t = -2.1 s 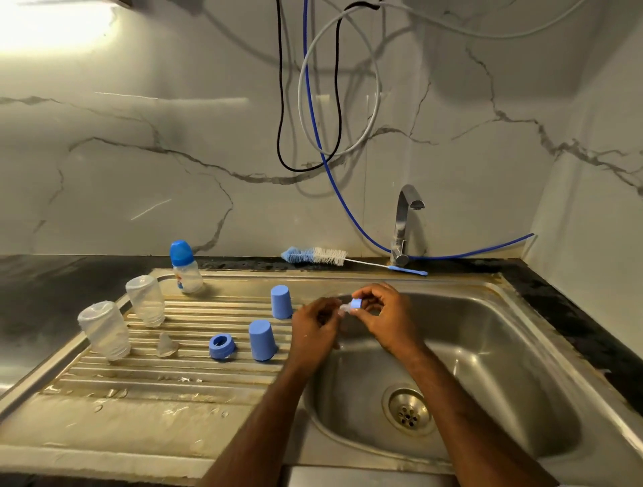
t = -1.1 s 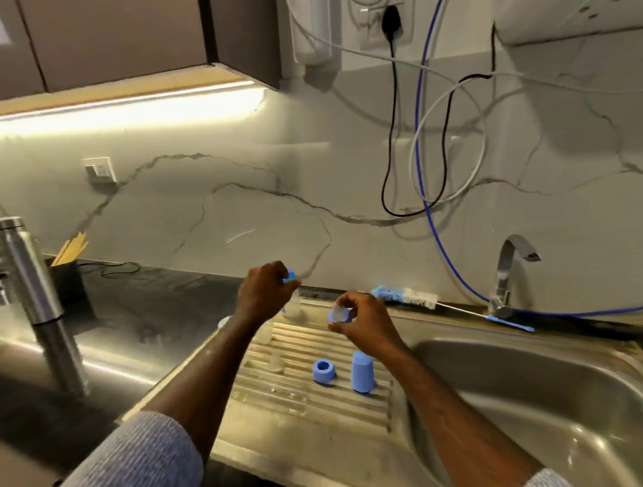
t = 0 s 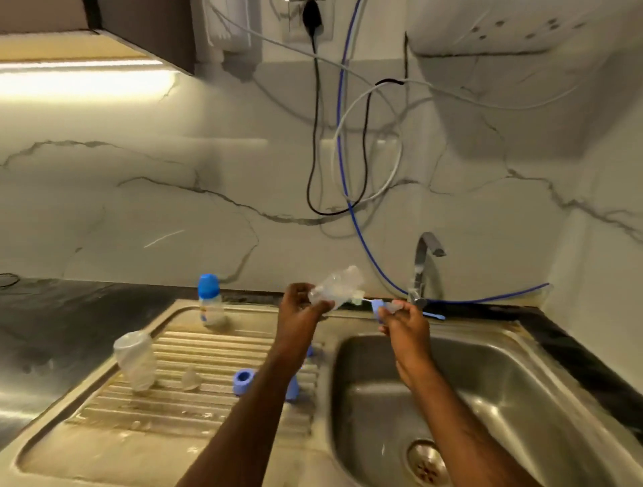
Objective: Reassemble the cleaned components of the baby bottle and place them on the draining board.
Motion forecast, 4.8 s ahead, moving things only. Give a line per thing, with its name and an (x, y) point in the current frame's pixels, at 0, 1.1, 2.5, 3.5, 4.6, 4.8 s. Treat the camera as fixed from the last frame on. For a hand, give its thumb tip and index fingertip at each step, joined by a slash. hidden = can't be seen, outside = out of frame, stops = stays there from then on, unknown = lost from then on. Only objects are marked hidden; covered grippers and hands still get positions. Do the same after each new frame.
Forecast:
small clear baby bottle: (337, 288) (387, 353) (387, 365) (389, 363) (401, 369) (408, 375)
blue collar with clear teat: (382, 309) (412, 349) (412, 352) (416, 361) (412, 339) (419, 341)
left hand: (330, 307)/(319, 295) (399, 361)/(388, 336) (389, 346)/(389, 359) (401, 379)/(393, 347) (402, 354)/(403, 354) (412, 361)/(413, 356)
right hand: (376, 310)/(385, 307) (415, 353)/(410, 331) (420, 366)/(412, 340) (415, 351)/(408, 351) (422, 338)/(408, 326) (409, 344)/(409, 331)

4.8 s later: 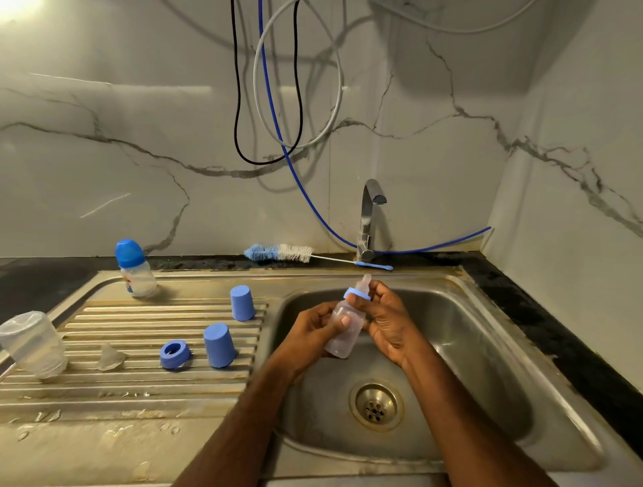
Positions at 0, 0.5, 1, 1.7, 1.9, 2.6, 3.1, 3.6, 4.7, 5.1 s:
small clear baby bottle: (345, 329) (342, 324) (344, 327) (259, 283) (187, 263) (174, 292) (167, 288) (182, 283) stops
blue collar with clear teat: (358, 294) (356, 291) (359, 297) (276, 260) (207, 242) hidden hidden hidden hidden hidden
tall blue bottle cap: (242, 302) (242, 302) (242, 302) (242, 302) (242, 302) (207, 267) (197, 261) (172, 246) stops
left hand: (349, 316)/(352, 309) (333, 301)/(353, 310) (334, 301)/(355, 316) (275, 286)/(266, 271) (209, 271)/(191, 253) (192, 307)/(172, 276) (189, 297)/(168, 272) (140, 294)/(127, 279) (134, 298)/(132, 287) (134, 336)/(128, 309)
right hand: (347, 298)/(350, 284) (370, 282)/(349, 278) (357, 278)/(341, 284) (313, 260)/(300, 261) (264, 284)/(261, 267) (214, 256)/(226, 248) (199, 257)/(213, 245) (171, 266)/(184, 238) (175, 270)/(189, 243) (162, 367)/(160, 342)

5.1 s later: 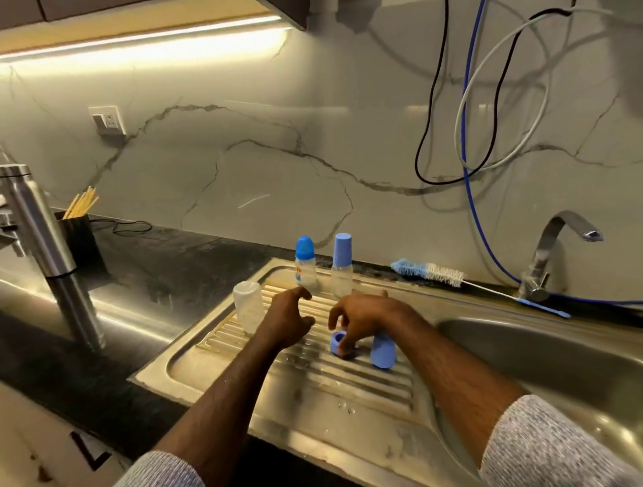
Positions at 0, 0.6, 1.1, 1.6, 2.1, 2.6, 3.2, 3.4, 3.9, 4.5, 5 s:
blue screw ring: (341, 342) (377, 292) (360, 320) (418, 306) (501, 329) (502, 336) (493, 344) (488, 345) (493, 339) (497, 347) (488, 343)
clear silicone teat: (291, 333) (290, 336) (288, 340) (376, 309) (490, 339) (495, 337) (479, 344) (484, 345) (496, 347) (511, 350) (512, 351)
left hand: (313, 318)/(310, 294) (311, 314)/(313, 297) (293, 347)/(300, 327) (383, 299)/(367, 287) (495, 319)/(496, 328) (495, 332)/(504, 334) (483, 344)/(484, 341) (485, 344)/(486, 344) (504, 349)/(506, 325) (505, 353)/(507, 337) (497, 340)/(502, 333)
right hand: (337, 351)/(331, 329) (367, 305)/(376, 282) (351, 334)/(358, 309) (408, 324)/(423, 302) (501, 334)/(506, 323) (506, 339)/(503, 328) (491, 356)/(500, 334) (491, 356)/(499, 335) (505, 350)/(506, 332) (520, 349)/(510, 337) (503, 347)/(503, 339)

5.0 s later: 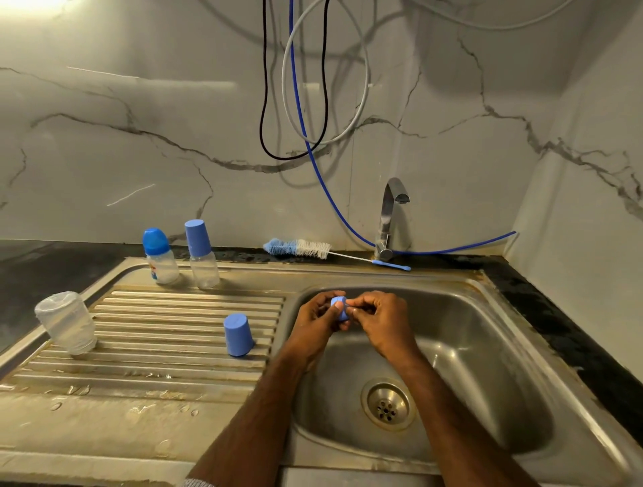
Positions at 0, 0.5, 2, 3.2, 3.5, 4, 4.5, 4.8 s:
clear baby bottle: (67, 322) (67, 322) (67, 322) (144, 276) (278, 265) (305, 291) (238, 305) (247, 305)
blue screw ring: (339, 307) (343, 315) (342, 301) (215, 291) (328, 284) (351, 290) (281, 306) (289, 305)
clear silicone teat: (356, 311) (356, 312) (353, 295) (229, 284) (343, 282) (366, 288) (295, 301) (303, 301)
left hand: (341, 304)/(347, 296) (335, 294)/(355, 315) (318, 304)/(326, 317) (150, 276)/(120, 270) (282, 280)/(262, 266) (316, 296)/(295, 278) (250, 309)/(231, 292) (257, 308)/(237, 291)
right hand: (347, 309)/(346, 302) (351, 327)/(348, 302) (336, 314)/(343, 289) (210, 306)/(216, 279) (325, 289)/(335, 272) (352, 296)/(357, 282) (280, 309)/(285, 296) (288, 309)/(293, 294)

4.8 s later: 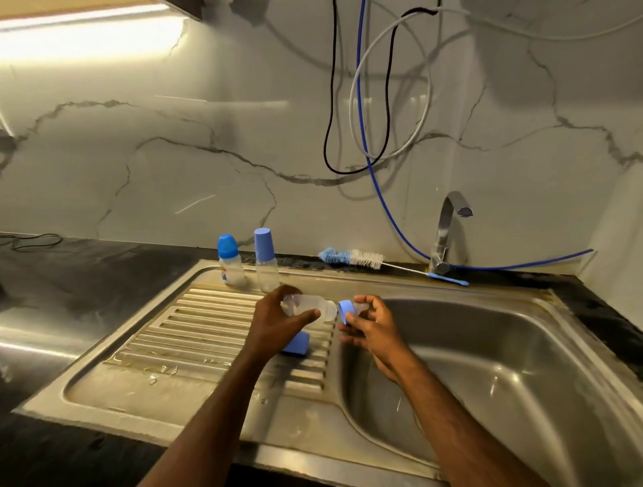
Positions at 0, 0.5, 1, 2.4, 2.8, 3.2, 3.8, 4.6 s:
clear baby bottle: (308, 308) (367, 298) (377, 318) (377, 307) (279, 290) (241, 315) (261, 318) (322, 279)
blue screw ring: (347, 311) (400, 293) (399, 294) (396, 284) (299, 266) (269, 298) hidden hidden
clear silicone teat: (361, 308) (415, 292) (412, 287) (410, 276) (309, 254) (282, 288) hidden hidden
tall blue bottle cap: (296, 343) (296, 343) (296, 343) (296, 343) (296, 343) (301, 308) (298, 295) (326, 247)
left hand: (318, 311)/(300, 294) (376, 305)/(361, 286) (383, 316)/(376, 306) (380, 308)/(376, 294) (289, 297)/(278, 276) (258, 329)/(245, 297) (274, 332)/(265, 296) (298, 302)/(288, 280)
right hand: (347, 314)/(351, 301) (400, 299)/(402, 284) (403, 304)/(398, 285) (401, 281)/(392, 273) (315, 324)/(327, 296) (301, 321)/(305, 298) (308, 294)/(315, 275) (317, 268)/(336, 241)

